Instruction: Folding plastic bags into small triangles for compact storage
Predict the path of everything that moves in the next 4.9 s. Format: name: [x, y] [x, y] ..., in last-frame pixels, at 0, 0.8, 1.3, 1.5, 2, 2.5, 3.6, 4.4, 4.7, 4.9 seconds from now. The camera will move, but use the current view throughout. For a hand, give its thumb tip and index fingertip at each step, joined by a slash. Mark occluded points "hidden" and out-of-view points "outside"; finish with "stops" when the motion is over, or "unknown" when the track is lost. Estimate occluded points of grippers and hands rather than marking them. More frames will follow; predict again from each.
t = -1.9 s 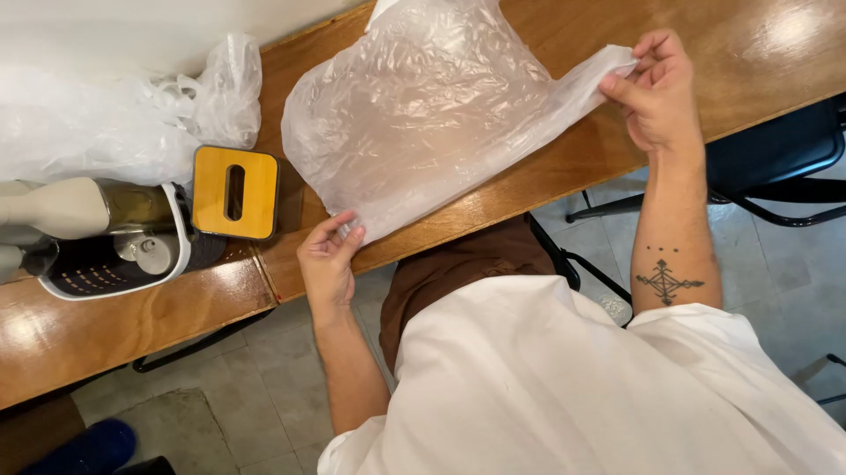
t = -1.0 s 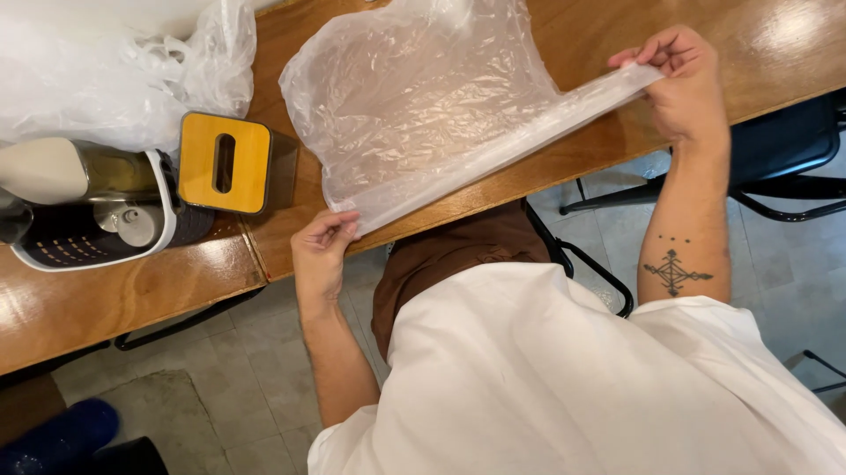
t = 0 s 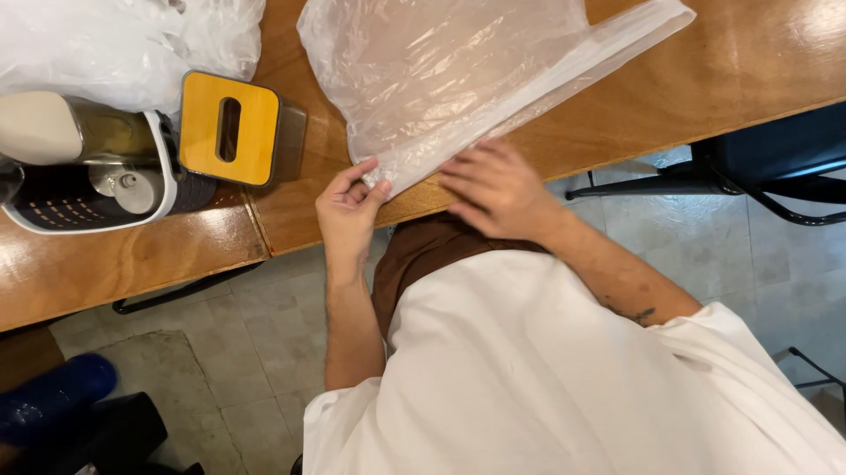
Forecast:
translucent white plastic bag: [449, 63] [414, 71] [412, 67] [411, 67] [411, 58] [423, 55] [437, 54] [432, 42] [438, 44] [440, 41]
left hand: [387, 184]/[373, 162] [369, 192]/[355, 167] [452, 173]/[439, 126] [458, 186]/[425, 131] [367, 168]/[333, 156] [350, 177]/[352, 175] [426, 169]/[414, 154] [396, 158]/[390, 113] [382, 170]/[396, 116] [373, 170]/[388, 128]
right hand: [445, 206]/[438, 180] [595, 72]/[626, 31] [446, 179]/[440, 125] [483, 134]/[489, 77] [637, 5]/[647, 4] outside [444, 182]/[437, 171] [451, 165]/[458, 122] [582, 56]/[602, 24] [627, 41]/[656, 52]

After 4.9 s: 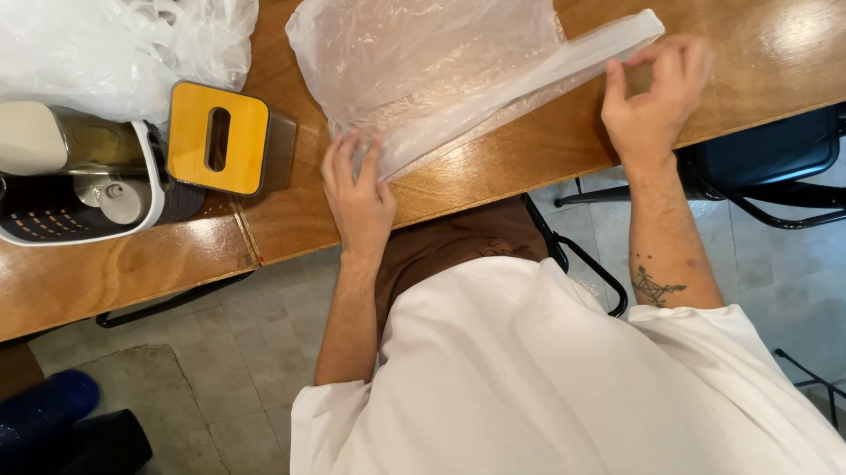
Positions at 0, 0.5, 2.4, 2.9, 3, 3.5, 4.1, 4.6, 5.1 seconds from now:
translucent white plastic bag: [430, 55] [438, 52] [450, 79] [479, 102] [485, 110] [470, 32] [435, 58] [433, 67] [411, 50]
left hand: [365, 181]/[379, 140] [337, 179]/[336, 145] [358, 86]/[289, 4] [353, 175]/[310, 174] [346, 184]/[316, 166] [311, 120]/[310, 130] [332, 185]/[337, 187] [331, 191]/[345, 188] [485, 149]/[477, 124]
right hand: [610, 56]/[637, 67] [667, 20]/[683, 25] unknown

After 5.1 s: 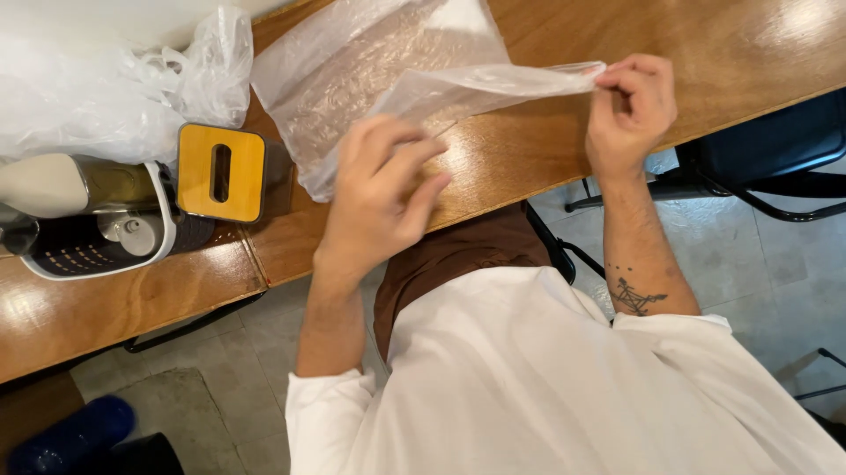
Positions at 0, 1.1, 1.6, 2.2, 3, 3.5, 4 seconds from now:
translucent white plastic bag: [386, 82] [377, 53] [323, 60] [304, 233] [524, 95] [465, 135] [465, 129]
left hand: [448, 171]/[439, 149] [588, 119]/[530, 124] [547, 107]/[535, 84] [618, 189]/[648, 196] [375, 326]/[348, 276] [361, 243]/[341, 210] [298, 213]/[307, 207]
right hand: [607, 75]/[602, 78] [569, 136]/[563, 143] [536, 155]/[544, 161] [506, 194]/[528, 110] [705, 12]/[729, 31] [592, 79]/[615, 86] [610, 65]/[624, 75]

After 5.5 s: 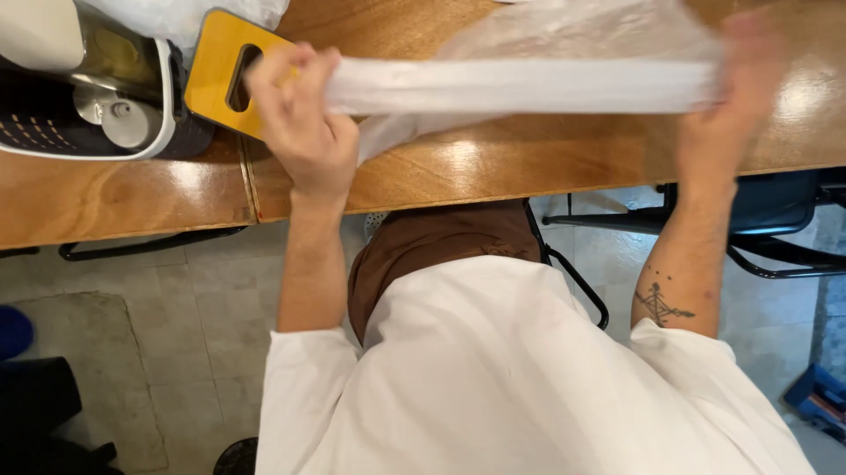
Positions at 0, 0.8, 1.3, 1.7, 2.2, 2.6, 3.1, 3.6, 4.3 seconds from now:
translucent white plastic bag: [555, 59] [518, 70] [517, 81] [536, 82] [534, 82] [550, 79] [531, 82] [522, 91] [526, 79]
left hand: [306, 103]/[327, 54] [326, 160]/[352, 118] [535, 144]/[556, 106] [543, 170]/[552, 107] [543, 171]/[550, 102] [546, 180]/[554, 107] [553, 181]/[576, 127] [384, 164]/[372, 125] [334, 152]/[320, 156]
right hand: [724, 66]/[733, 18] [648, 134]/[632, 70] [654, 123]/[650, 119] [651, 145]/[641, 122] [651, 156]/[646, 133] [647, 183]/[649, 138] [605, 141]/[628, 92] [548, 144]/[578, 92] [551, 145]/[597, 83]

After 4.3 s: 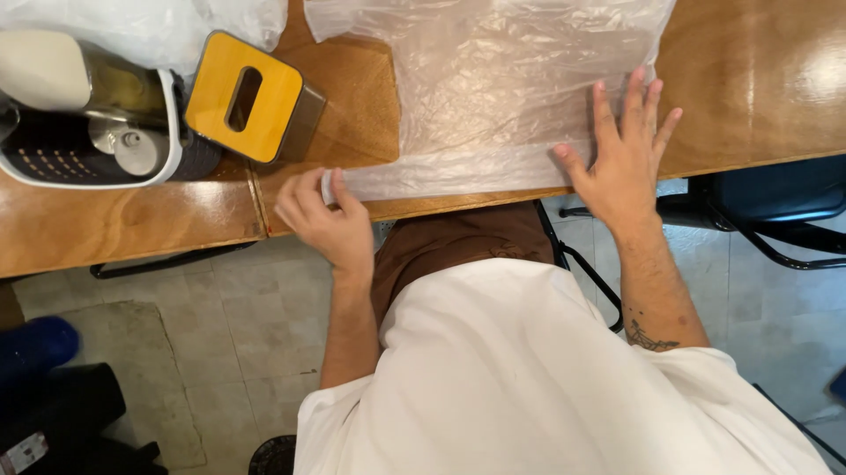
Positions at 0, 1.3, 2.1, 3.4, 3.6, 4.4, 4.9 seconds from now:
translucent white plastic bag: [522, 82] [556, 93] [554, 84] [547, 94] [549, 97] [525, 120] [519, 127]
left hand: [332, 168]/[319, 172] [357, 61]/[336, 55] [343, 28]/[331, 0] [438, 84]/[428, 88] [444, 89]/[425, 69] [433, 176]/[427, 168] [506, 146]/[501, 102]

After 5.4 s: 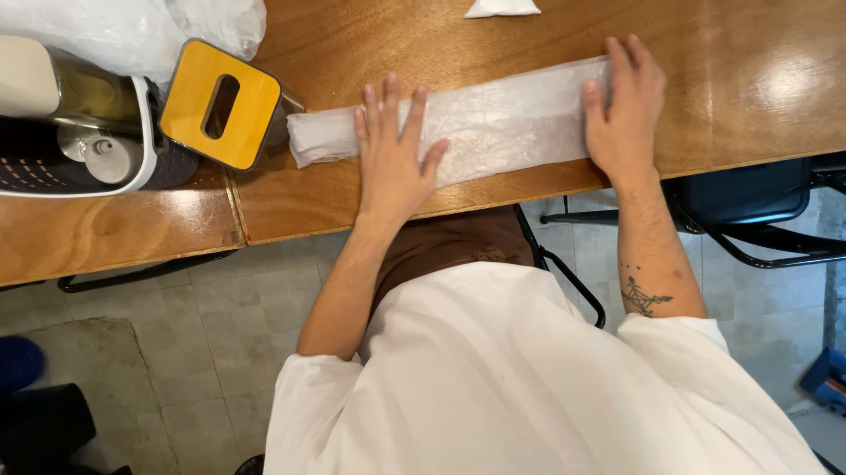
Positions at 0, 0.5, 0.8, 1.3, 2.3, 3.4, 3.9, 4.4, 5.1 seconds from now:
translucent white plastic bag: [492, 128] [509, 151] [516, 162] [532, 161] [506, 135] [447, 102] [474, 53] [524, 100] [547, 148]
tissue box with yellow lid: [223, 107] [223, 107] [223, 107] [223, 107] [223, 107] [264, 96] [224, 107] stops
left hand: [445, 136]/[416, 82] [346, 155]/[310, 138] [346, 175]/[312, 181] [355, 193]/[334, 204] [285, 144]/[237, 122] [322, 123]/[266, 123] [294, 116]/[223, 116] [526, 99]/[551, 40] [399, 132]/[366, 146]
right hand: [588, 82]/[610, 43] [620, 108]/[638, 99] [636, 110]/[640, 101] [669, 98]/[675, 99] [640, 88]/[656, 76] [583, 80]/[599, 62] [600, 86]/[623, 69] [659, 124]/[685, 128] [715, 87]/[747, 61]

